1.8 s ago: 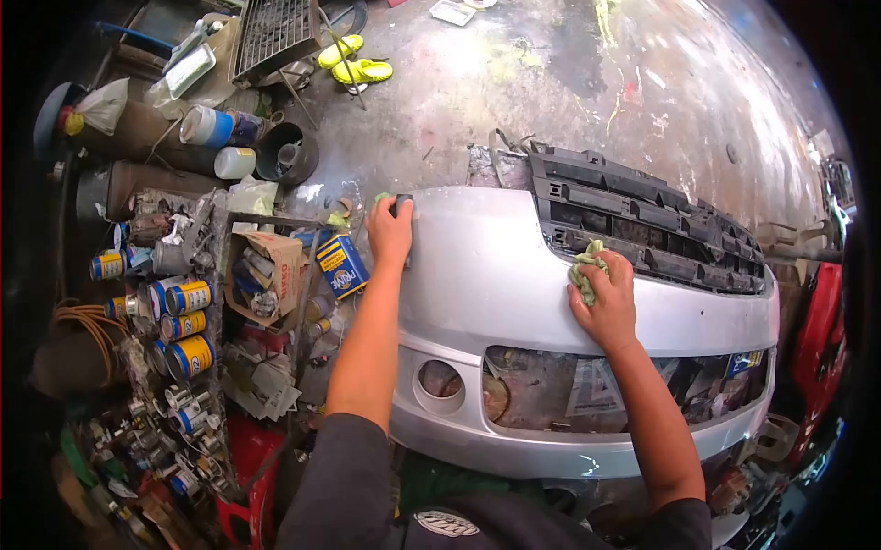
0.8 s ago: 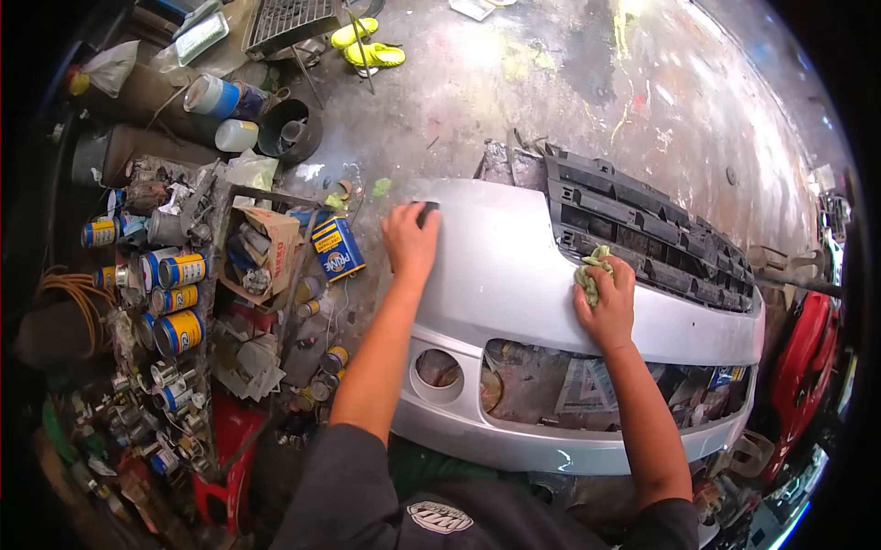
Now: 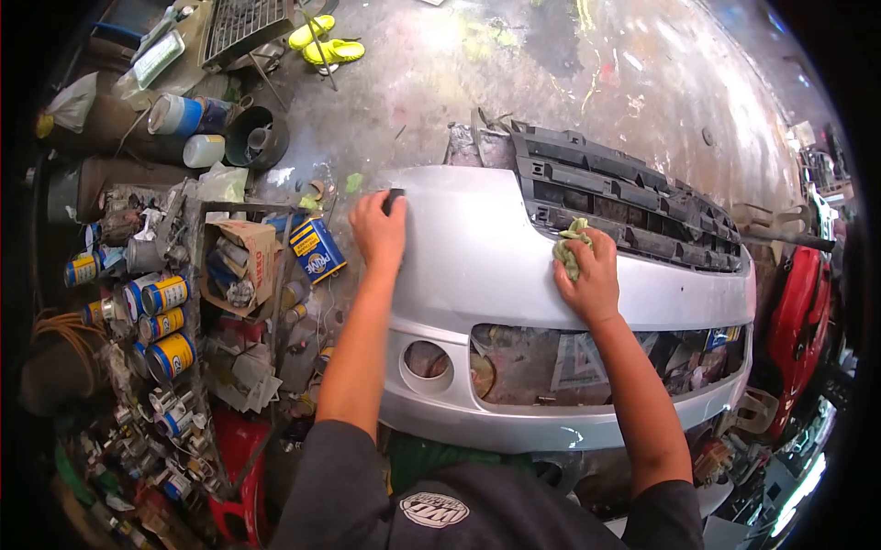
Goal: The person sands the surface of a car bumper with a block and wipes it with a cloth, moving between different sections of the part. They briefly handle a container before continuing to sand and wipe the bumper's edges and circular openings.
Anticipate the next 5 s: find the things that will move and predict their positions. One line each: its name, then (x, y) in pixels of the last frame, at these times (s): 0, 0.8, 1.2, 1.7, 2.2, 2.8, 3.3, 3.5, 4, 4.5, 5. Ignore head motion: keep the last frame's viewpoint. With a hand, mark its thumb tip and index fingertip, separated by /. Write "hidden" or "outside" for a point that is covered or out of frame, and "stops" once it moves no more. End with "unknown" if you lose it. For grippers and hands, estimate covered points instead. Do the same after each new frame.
black sanding block: (394, 199) (383, 197) (389, 197) (411, 209) (371, 196) (411, 182) (426, 185) (419, 185) (431, 191) (434, 192) (351, 291)
left hand: (401, 200)/(385, 193) (393, 196)/(378, 192) (404, 197)/(389, 192) (419, 209)/(402, 201) (379, 194)/(365, 192) (423, 186)/(412, 181) (433, 192)/(421, 181) (433, 192)/(422, 183) (438, 203)/(439, 182) (440, 200)/(441, 181) (351, 280)/(346, 277)
right hand: (561, 261)/(569, 241) (560, 263)/(568, 245) (562, 263)/(570, 245) (560, 264)/(568, 245) (561, 263)/(569, 245) (561, 263)/(570, 244) (561, 263)/(571, 245) (561, 263)/(570, 245) (561, 263)/(569, 245) (560, 262)/(569, 243) (545, 273)/(562, 239)

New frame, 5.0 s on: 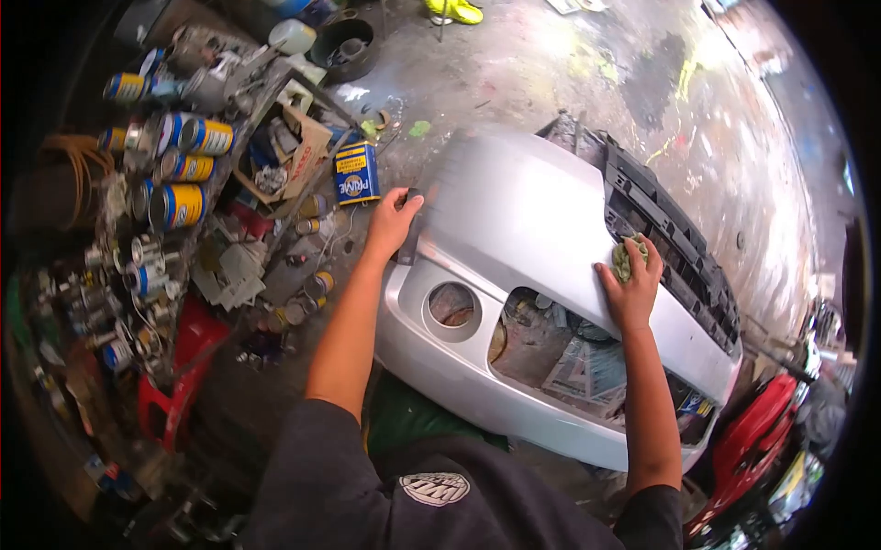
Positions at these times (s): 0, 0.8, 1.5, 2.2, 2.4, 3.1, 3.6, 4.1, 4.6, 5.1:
black sanding block: (412, 209) (361, 317) (389, 368) (384, 366) (379, 353) (376, 357) (374, 351) (363, 344) (376, 360) (361, 348)
green cloth: (628, 256) (594, 292) (430, 369) (501, 367) stops
left hand: (420, 197)/(411, 194) (371, 321)/(364, 308) (398, 370)/(380, 360) (391, 366)/(374, 360) (385, 353)/(371, 347) (383, 359)/(369, 351) (378, 351)/(365, 341) (368, 344)/(358, 338) (383, 362)/(369, 353) (364, 346)/(355, 341)
right hand: (601, 266)/(627, 243) (587, 291)/(594, 294) (417, 378)/(429, 364) (488, 373)/(504, 357) stops

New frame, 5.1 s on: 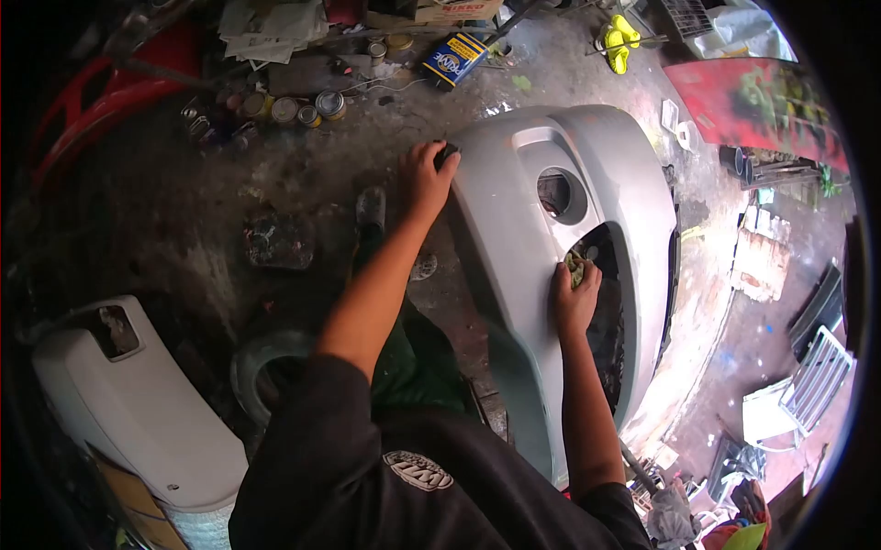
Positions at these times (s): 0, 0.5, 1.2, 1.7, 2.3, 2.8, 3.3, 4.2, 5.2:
black sanding block: (446, 155) (451, 151) (468, 152) (479, 155) (452, 174) (442, 179) (459, 217) (445, 148) (496, 199)
left hand: (457, 156)/(444, 145) (462, 152)/(449, 138) (479, 157)/(468, 140) (489, 160)/(477, 142) (461, 179)/(449, 159) (453, 184)/(442, 166) (468, 225)/(460, 202) (460, 154)/(448, 139) (503, 212)/(498, 188)

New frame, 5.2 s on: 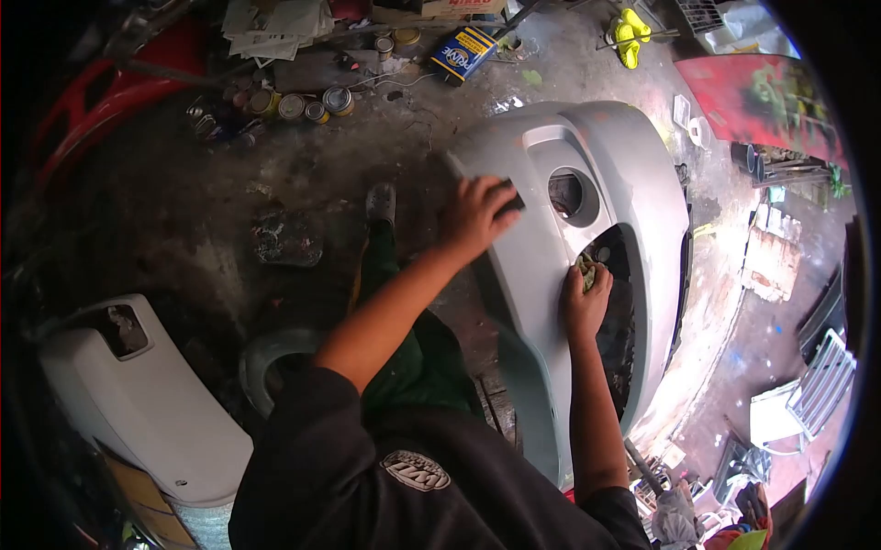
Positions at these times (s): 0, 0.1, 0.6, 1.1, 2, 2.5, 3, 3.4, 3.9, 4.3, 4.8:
black sanding block: (507, 201) (503, 193) (492, 178) (401, 191) (463, 255) (440, 150) (430, 229) (500, 264) (578, 406) (580, 484) (570, 474)
green cloth: (588, 271) (586, 272) (587, 270) (584, 269) (586, 264) (586, 265) (608, 286) (533, 422) (346, 412) (375, 430) (462, 510)
left hand: (513, 213)/(509, 189) (512, 203)/(506, 178) (503, 193)/(497, 168) (413, 190)/(399, 139) (487, 269)/(476, 233) (455, 140)/(438, 143) (446, 231)/(435, 210) (523, 254)/(520, 230) (580, 402)/(592, 392) (576, 474)/(588, 471) (568, 462)/(580, 458)
right hand: (574, 270)/(588, 266) (575, 268)/(590, 265) (576, 268)/(588, 265) (577, 269)/(591, 265) (580, 270)/(595, 266) (578, 270)/(593, 267) (613, 302)/(626, 298) (542, 435)/(546, 429) (363, 421)/(352, 416) (386, 440)/(375, 433) (469, 514)/(464, 514)

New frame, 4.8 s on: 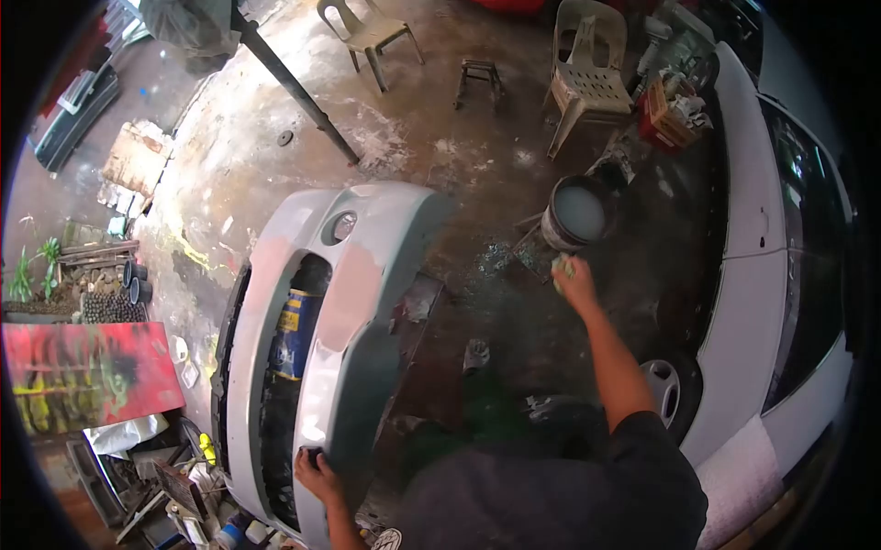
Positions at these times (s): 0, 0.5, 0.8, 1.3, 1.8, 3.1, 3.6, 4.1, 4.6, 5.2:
black sanding block: (315, 458) (313, 453) (312, 452) (303, 455) (293, 524) (294, 545) stops
green cloth: (562, 269) (557, 246) (553, 232) (548, 209) (282, 543) (298, 528) stops
silver car bumper: (275, 323) (275, 323) (275, 323) (275, 323) (275, 323) (275, 378) (281, 362) (253, 386) (251, 406) (236, 414)
left hand: (318, 457)/(304, 451) (320, 460)/(303, 452) (321, 460)/(304, 453) (321, 456)/(303, 451) (306, 516)/(291, 514) (252, 488)/(270, 481) (249, 484)/(256, 472) (230, 467)/(240, 453) (241, 459)/(247, 445) (267, 514)/(259, 515)
right hand: (554, 271)/(565, 261) (567, 215)/(581, 215) (564, 221)/(569, 225) (560, 187)/(545, 194) (278, 545)/(277, 536) (290, 445)/(306, 425) (286, 455)/(306, 432) (279, 431)/(299, 409) (296, 428)/(315, 407) (299, 421)/(306, 401)

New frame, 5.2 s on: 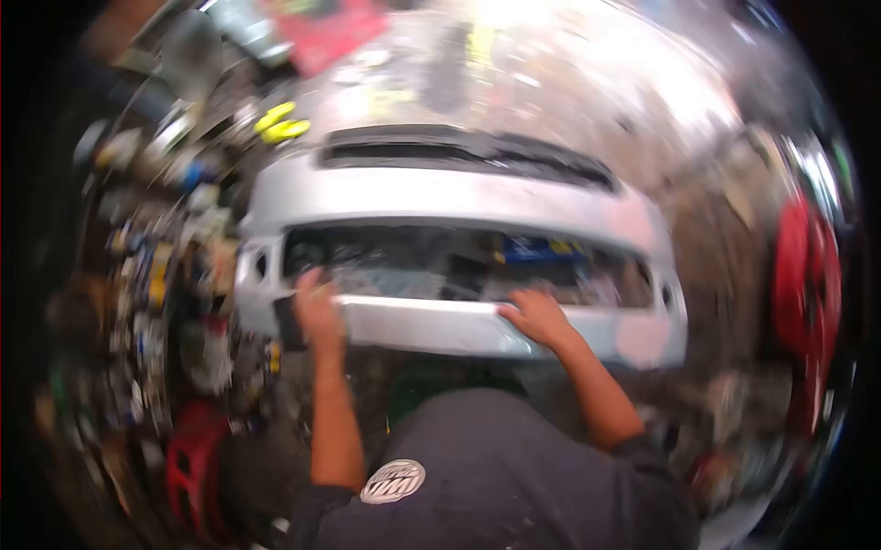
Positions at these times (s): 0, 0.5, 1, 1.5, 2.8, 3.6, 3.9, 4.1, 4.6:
black sanding block: (288, 322) (294, 318) (295, 319) (289, 307) (285, 314) (239, 320) (243, 312) (242, 306) (233, 305)
green cloth: (315, 320) (315, 320) (315, 320) (315, 320) (315, 320) (315, 320) (315, 320) (310, 322) (240, 299)
silver car bumper: (461, 213) (438, 185) stops
left hand: (329, 286)/(317, 271) (297, 314)/(279, 301) (296, 309)/(272, 293) (301, 310)/(276, 300) (283, 314)/(280, 312) (250, 326)/(248, 310) (243, 310)/(254, 306) (250, 312)/(243, 300) (245, 310)/(235, 299)
right hand: (502, 309)/(512, 302) (471, 343)/(501, 321) (481, 383)/(504, 369) (407, 364)/(413, 339) (402, 351)/(403, 328) (265, 333)/(253, 311) (255, 346)/(243, 316) (299, 349)/(288, 318) (233, 305)/(232, 295)

